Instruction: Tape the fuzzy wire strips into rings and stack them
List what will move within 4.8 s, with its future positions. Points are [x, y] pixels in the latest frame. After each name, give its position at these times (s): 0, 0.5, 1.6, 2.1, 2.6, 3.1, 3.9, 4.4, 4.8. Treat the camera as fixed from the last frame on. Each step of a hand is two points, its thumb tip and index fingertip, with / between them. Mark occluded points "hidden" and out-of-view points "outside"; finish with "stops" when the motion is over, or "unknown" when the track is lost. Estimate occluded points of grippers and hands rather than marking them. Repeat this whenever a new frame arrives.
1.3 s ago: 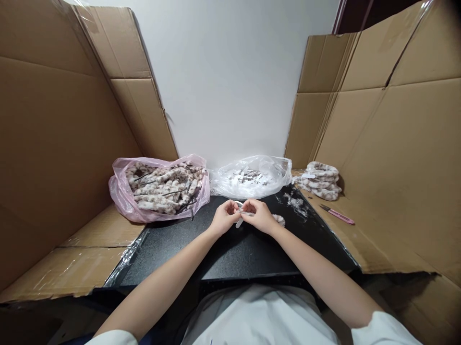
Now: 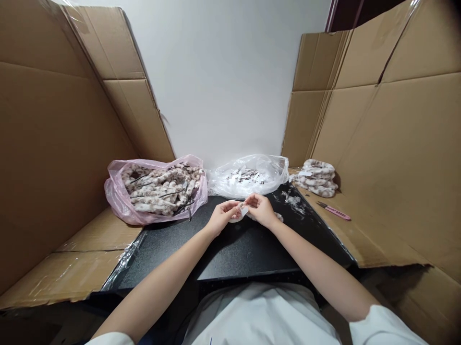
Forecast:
fuzzy white and brown wire strip: [278, 218] [278, 218] [247, 216] [249, 217] [247, 214] [242, 217] [248, 225] [246, 219] [245, 212]
small white label tag: [244, 210] [247, 214] [246, 203] hidden hidden hidden hidden [240, 216] [234, 219]
right hand: [241, 208]/[247, 204] [241, 213]/[243, 207] [242, 209]/[241, 203] [241, 206]/[243, 209] [242, 204]/[242, 206] [239, 213]/[237, 216] [239, 216]/[231, 214] [245, 210]/[243, 211] [247, 205]/[248, 196]

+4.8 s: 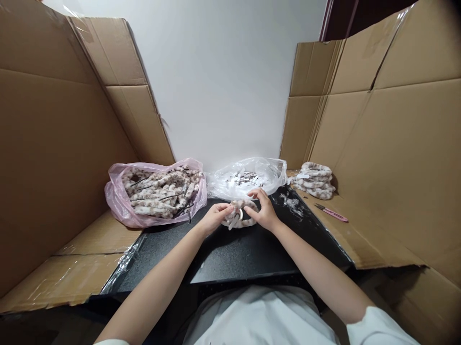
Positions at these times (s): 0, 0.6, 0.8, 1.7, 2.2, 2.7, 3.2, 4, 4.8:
white tape roll: [234, 213] [231, 212] [230, 211] [230, 210] [233, 213] [231, 213] [229, 213] hidden [232, 203]
fuzzy white and brown wire strip: [243, 215] [243, 222] [243, 223] [245, 224] [246, 223] [247, 222] [256, 249] [211, 194] [230, 199]
small white label tag: [233, 221] [232, 229] [234, 230] [238, 228] [234, 227] [236, 226] [235, 248] hidden hidden
left hand: [235, 208]/[238, 212] [238, 214]/[235, 220] [239, 214]/[236, 220] [240, 213]/[238, 216] [239, 212]/[233, 214] [241, 214]/[236, 213] [247, 238]/[252, 239] [221, 198]/[224, 195] [237, 213]/[238, 208]
right hand: [246, 208]/[247, 198] [239, 211]/[236, 209] [238, 215]/[239, 214] [239, 211]/[240, 215] [243, 205]/[243, 203] [244, 183]/[242, 180] [234, 213]/[230, 213] unknown

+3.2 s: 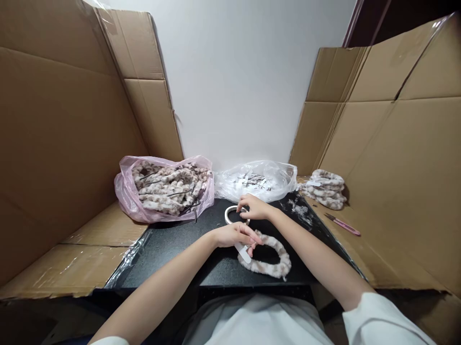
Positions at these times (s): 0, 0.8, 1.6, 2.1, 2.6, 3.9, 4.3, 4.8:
white tape roll: [236, 216] hidden [241, 205] [240, 203] [245, 207] [242, 221] [241, 221] [221, 205]
fuzzy white and brown wire strip: [265, 256] [220, 194] [239, 201] [237, 199] [236, 200] [240, 210] [245, 211] [222, 198]
left hand: [256, 244]/[261, 245] [231, 200]/[233, 196] [245, 217]/[246, 211] [245, 215]/[243, 210] [247, 215]/[235, 222] [245, 224]/[232, 230] [248, 221]/[229, 224] [234, 202]/[215, 210]

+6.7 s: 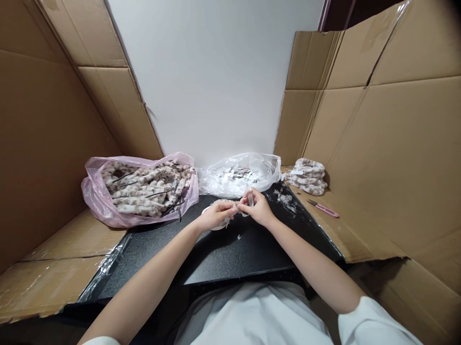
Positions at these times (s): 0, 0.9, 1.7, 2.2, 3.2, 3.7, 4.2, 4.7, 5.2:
white tape roll: [208, 213] [211, 217] [212, 218] [219, 219] [218, 214] stops
fuzzy white and brown wire strip: [228, 211] [234, 205] [235, 204] [237, 204] [248, 221] [247, 220] [243, 219] [243, 216] [247, 222]
small white label tag: hidden [232, 220] [233, 220] hidden hidden hidden [240, 240] hidden hidden
torn strip of white tape: [249, 199] [244, 227] [241, 225] [238, 220] [242, 214] [241, 204] [240, 211] [243, 227] [246, 244]
left hand: [239, 209]/[239, 216] [238, 205]/[233, 205] [238, 206]/[234, 207] [239, 204]/[235, 207] [243, 236]/[251, 236] [241, 225]/[243, 227] [246, 225]/[237, 228] [249, 230]/[242, 240] [250, 226]/[248, 240]
right hand: [236, 206]/[244, 200] [234, 207]/[236, 218] [235, 208]/[235, 218] [240, 211]/[240, 210] [240, 219]/[242, 206] [243, 214]/[246, 200] [243, 222]/[245, 208] [247, 232]/[249, 218] [256, 240]/[252, 234]

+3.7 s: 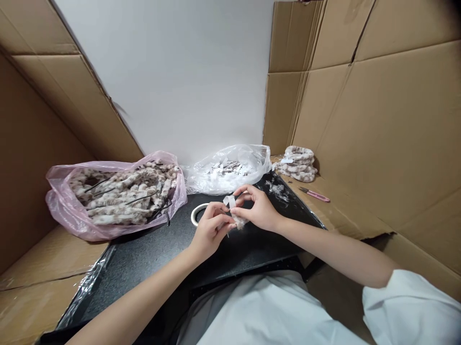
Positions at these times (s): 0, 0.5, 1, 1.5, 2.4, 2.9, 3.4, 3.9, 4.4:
fuzzy white and brown wire strip: [238, 218] [233, 217] [233, 214] [238, 219] [238, 225] [233, 224] [224, 205] [236, 224] [236, 218]
torn strip of white tape: [230, 201] [229, 209] [234, 225] [239, 241] [234, 221] [233, 220] [230, 203] [229, 207] [233, 216]
left hand: [232, 223]/[234, 224] [237, 222]/[229, 226] [241, 227]/[234, 238] [241, 223]/[240, 238] [237, 236]/[248, 233] [236, 238]/[246, 236] [228, 223]/[233, 222] [230, 218]/[223, 222] [235, 222]/[231, 231]
right hand: [232, 212]/[235, 197] [233, 220]/[234, 206] [239, 230]/[240, 215] [249, 236]/[245, 231] [237, 230]/[233, 221] [232, 230]/[232, 212] [226, 215]/[232, 197] [231, 220]/[233, 202] [234, 223]/[237, 213]

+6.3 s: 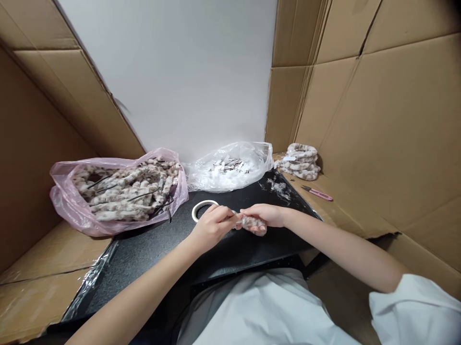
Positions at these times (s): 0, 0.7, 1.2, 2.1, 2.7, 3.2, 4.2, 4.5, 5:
fuzzy white and brown wire strip: [249, 223] [240, 221] [239, 221] [231, 219] [228, 225] [233, 221] [246, 228] stops
torn strip of white tape: [236, 221] [238, 212] [239, 210] [238, 212] [240, 221] [238, 221] [247, 233] hidden hidden
left hand: [236, 222]/[243, 218] [237, 228]/[242, 230] [241, 225]/[240, 224] [240, 216]/[232, 219] [239, 218]/[234, 218] [239, 220]/[237, 220] [236, 232]/[237, 237] stops
right hand: [238, 210]/[241, 229] [236, 219]/[240, 219] [237, 216]/[241, 219] [237, 219]/[240, 220] [241, 225]/[243, 225] [249, 229]/[247, 231] [236, 229]/[237, 238] [243, 237]/[239, 235] [245, 241]/[232, 232]

